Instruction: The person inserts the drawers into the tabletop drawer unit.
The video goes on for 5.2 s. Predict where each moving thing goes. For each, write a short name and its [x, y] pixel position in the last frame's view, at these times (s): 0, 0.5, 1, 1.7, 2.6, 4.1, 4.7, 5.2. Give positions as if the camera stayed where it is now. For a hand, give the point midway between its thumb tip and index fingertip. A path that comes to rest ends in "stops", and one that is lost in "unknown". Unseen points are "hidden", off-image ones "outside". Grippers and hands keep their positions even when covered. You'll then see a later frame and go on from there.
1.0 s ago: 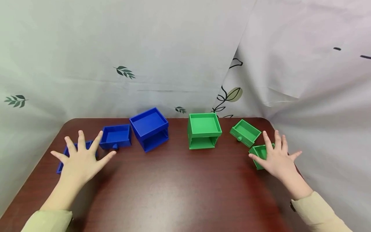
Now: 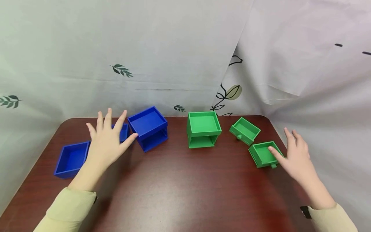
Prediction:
small green drawer with knob: [265, 155] [265, 155] [265, 155] [265, 155] [265, 155] [265, 150] [260, 149] [252, 148]
left hand: [127, 123] [152, 118] [175, 117] [194, 116] [192, 117] stops
right hand: [279, 138] [293, 141] [297, 151] [287, 162] [278, 166] [271, 165] [267, 164] [258, 163]

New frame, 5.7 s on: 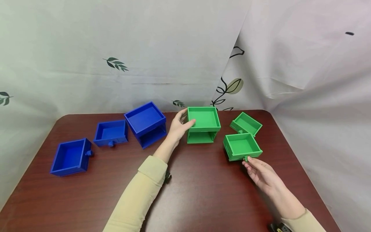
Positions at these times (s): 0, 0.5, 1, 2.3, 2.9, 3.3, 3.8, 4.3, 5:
small green drawer with knob: [242, 146] [232, 148] [221, 148] [206, 146] [206, 144] [206, 143] [205, 140] [204, 137] [204, 133]
right hand: [247, 160] [236, 162] [225, 164] [208, 161] [206, 159] [206, 158] [205, 153] [203, 145] [202, 137]

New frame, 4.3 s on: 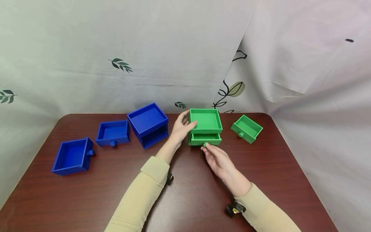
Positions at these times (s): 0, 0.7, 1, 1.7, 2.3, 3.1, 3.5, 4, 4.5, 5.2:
right hand: [205, 146] [204, 139] [205, 139] [218, 142] [233, 139] [240, 136] [240, 135] [242, 134] stops

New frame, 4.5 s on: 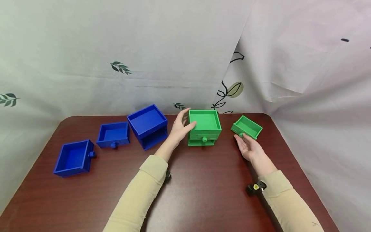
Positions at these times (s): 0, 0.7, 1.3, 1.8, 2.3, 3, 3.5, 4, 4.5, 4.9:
small green drawer with knob: [246, 128] [246, 129] [245, 131] [243, 134] [240, 140] [234, 152] [224, 154] [214, 154] [207, 152] [205, 151]
right hand: [241, 133] [242, 134] [244, 138] [244, 145] [241, 153] [236, 166] [227, 169] [216, 168] [208, 166] [205, 165]

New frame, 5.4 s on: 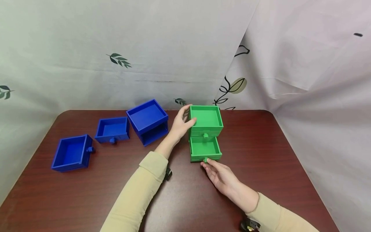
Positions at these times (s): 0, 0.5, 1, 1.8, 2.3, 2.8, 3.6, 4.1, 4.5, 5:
small green drawer with knob: [205, 148] [206, 148] [207, 147] [206, 144] [205, 140] [203, 140] stops
right hand: [205, 162] [205, 161] [205, 158] [203, 149] [202, 142] [203, 143] [205, 149] [202, 147] [199, 140] [194, 127]

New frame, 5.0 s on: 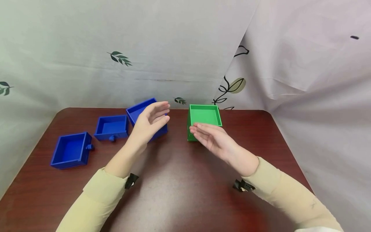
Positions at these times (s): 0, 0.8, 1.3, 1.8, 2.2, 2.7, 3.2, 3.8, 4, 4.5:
blue drawer unit frame: [144, 115] [144, 115] [144, 115] [144, 115] [144, 115] [144, 115] [144, 115] [147, 121] stops
left hand: [164, 109] [127, 125] [110, 134] [107, 139] [108, 142] [105, 142] [104, 140] stops
right hand: [194, 126] [182, 106] [176, 100] [168, 97] [163, 97] [161, 98] [153, 101] [151, 101] [150, 101] [152, 104]

